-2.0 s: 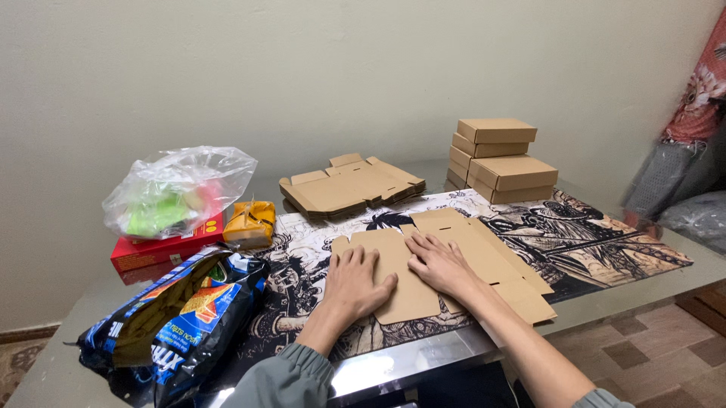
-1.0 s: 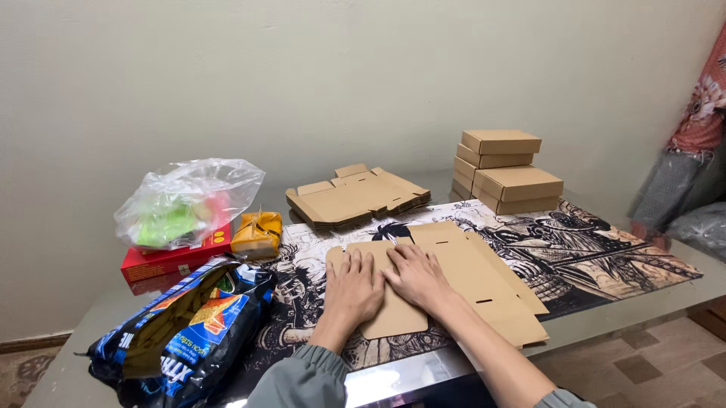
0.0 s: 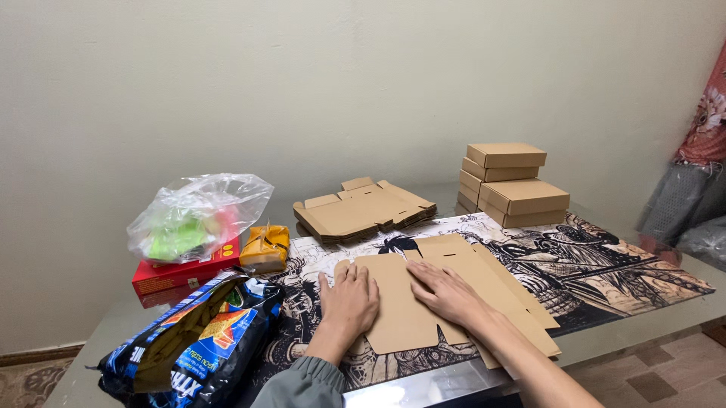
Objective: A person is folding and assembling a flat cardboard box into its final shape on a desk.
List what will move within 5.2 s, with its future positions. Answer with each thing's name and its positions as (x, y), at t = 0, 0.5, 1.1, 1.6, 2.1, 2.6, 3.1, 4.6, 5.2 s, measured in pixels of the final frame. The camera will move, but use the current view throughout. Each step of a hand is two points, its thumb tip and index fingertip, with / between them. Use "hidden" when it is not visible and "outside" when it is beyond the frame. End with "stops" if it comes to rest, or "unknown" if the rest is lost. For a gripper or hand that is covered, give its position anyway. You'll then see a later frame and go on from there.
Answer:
flat brown cardboard box blank: (440, 299) (439, 299) (416, 302) (413, 303) (416, 302) (422, 309) (425, 309) (439, 303) (439, 302)
left hand: (373, 284)/(366, 272) (371, 289)/(364, 281) (417, 314)/(413, 298) (412, 310)/(416, 289) (430, 322)/(417, 294) (442, 333)/(428, 301) (429, 322)/(419, 298) (394, 324)/(382, 293) (394, 324)/(382, 294)
right hand: (413, 287)/(407, 269) (470, 291)/(462, 267) (454, 295)/(454, 271) (416, 321)/(414, 290) (464, 304)/(459, 281) (430, 269)/(436, 267) (438, 268)/(441, 251) (440, 281)/(447, 261) (473, 289)/(479, 267)

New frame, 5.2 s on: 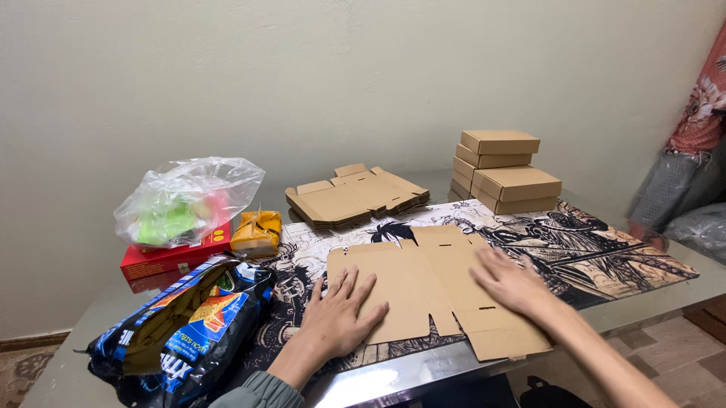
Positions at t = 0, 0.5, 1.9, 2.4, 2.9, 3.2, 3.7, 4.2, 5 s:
flat brown cardboard box blank: (431, 288) (433, 288) (406, 276) (404, 287) (421, 286) (437, 286) (435, 292) (431, 294) (406, 300)
left hand: (387, 309)/(375, 280) (386, 305)/(375, 276) (359, 312)/(361, 290) (344, 315)/(326, 287) (356, 325)/(352, 300) (372, 337)/(376, 317) (379, 337)/(370, 346) (375, 336)/(356, 325) (394, 284)/(378, 265)
right hand: (465, 275)/(472, 253) (385, 297)/(386, 268) (429, 296)/(432, 268) (470, 308)/(476, 266) (484, 298)/(486, 283) (495, 293)/(492, 272) (455, 308)/(450, 283) (420, 303)/(413, 282) (399, 276)/(393, 259)

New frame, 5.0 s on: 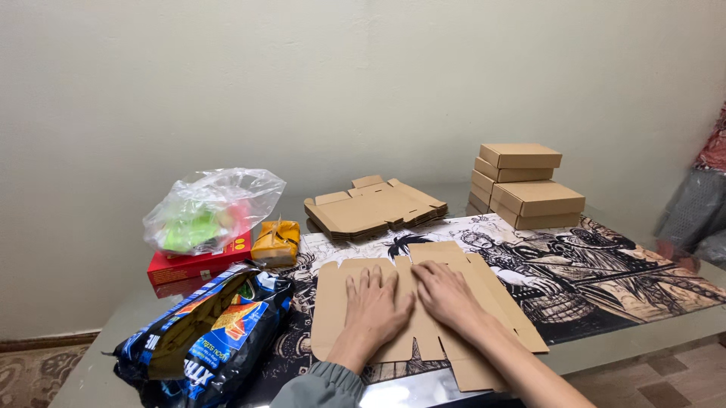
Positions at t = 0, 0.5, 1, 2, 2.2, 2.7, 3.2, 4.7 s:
left hand: (411, 295)/(395, 276) (424, 300)/(396, 278) (428, 299)/(401, 277) (441, 278)/(434, 267) (442, 278)/(438, 275) (438, 277)/(435, 272) (390, 274)/(391, 271) (385, 285)/(382, 277)
right hand: (415, 287)/(410, 270) (422, 277)/(411, 254) (423, 274)/(417, 253) (472, 268)/(450, 252) (473, 269)/(446, 255) (502, 277)/(474, 256) stops

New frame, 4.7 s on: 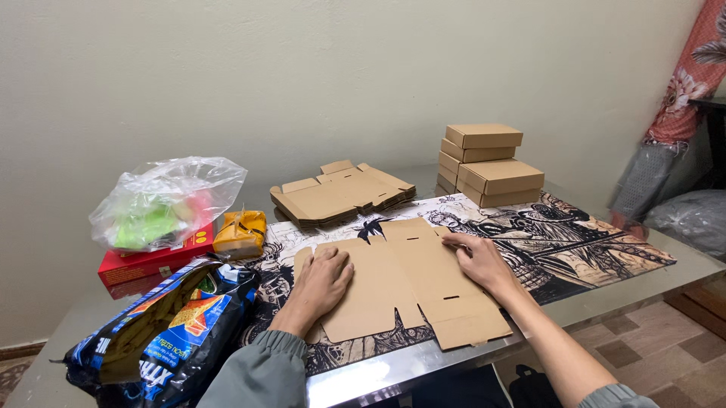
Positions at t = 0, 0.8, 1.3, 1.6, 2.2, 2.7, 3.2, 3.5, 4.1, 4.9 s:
left hand: (354, 271)/(351, 263) (354, 271)/(350, 263) (353, 273)/(350, 263) (354, 271)/(354, 264) (419, 308)/(415, 297) (418, 311)/(413, 299) (415, 306)/(413, 292) (414, 302)/(411, 299) (417, 303)/(409, 297) (419, 304)/(408, 290)
right hand: (465, 254)/(439, 240) (463, 254)/(440, 241) (464, 254)/(440, 241) (463, 254)/(440, 242) (458, 253)/(440, 240) (457, 250)/(441, 238) (455, 250)/(439, 240) (455, 250)/(439, 241) (456, 253)/(440, 240) (482, 288)/(471, 254)

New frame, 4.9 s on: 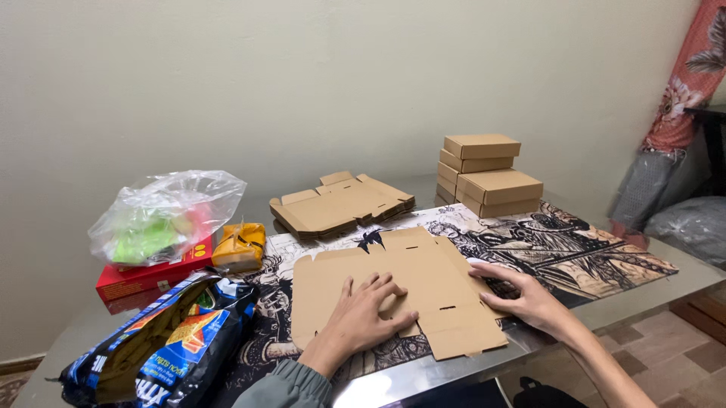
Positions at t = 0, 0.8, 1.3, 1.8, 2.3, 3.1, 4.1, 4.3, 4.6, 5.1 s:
left hand: (418, 318)/(406, 303) (404, 311)/(402, 295) (404, 311)/(402, 296) (403, 311)/(403, 295) (402, 312)/(405, 293) (401, 311)/(404, 293) (398, 305)/(388, 285) (397, 306)/(389, 308) (406, 314)/(397, 295) (405, 312)/(400, 285)
right hand: (481, 300)/(470, 266) (484, 299)/(473, 265) (485, 303)/(475, 269) (482, 304)/(472, 272) (483, 306)/(471, 272) (482, 301)/(470, 276) (481, 295)/(471, 276) (483, 292)/(476, 273) (481, 294)/(476, 274) (471, 313)/(464, 279)

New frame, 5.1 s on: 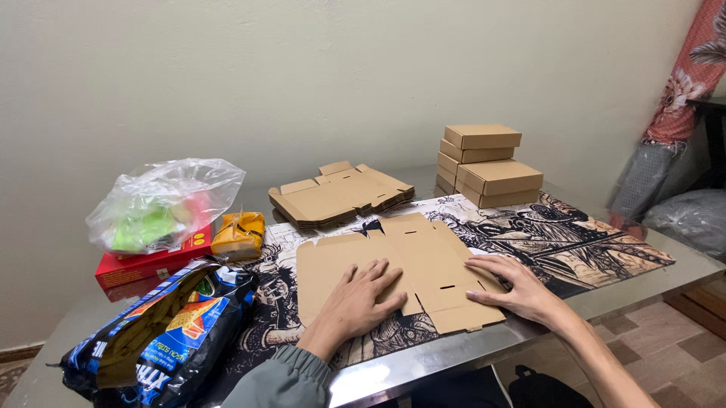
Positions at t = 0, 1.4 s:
flat brown cardboard box blank: (399, 274) (420, 251)
left hand: (406, 300)/(401, 274) (304, 274)/(305, 250)
right hand: (472, 302)/(465, 268) (528, 265)/(514, 236)

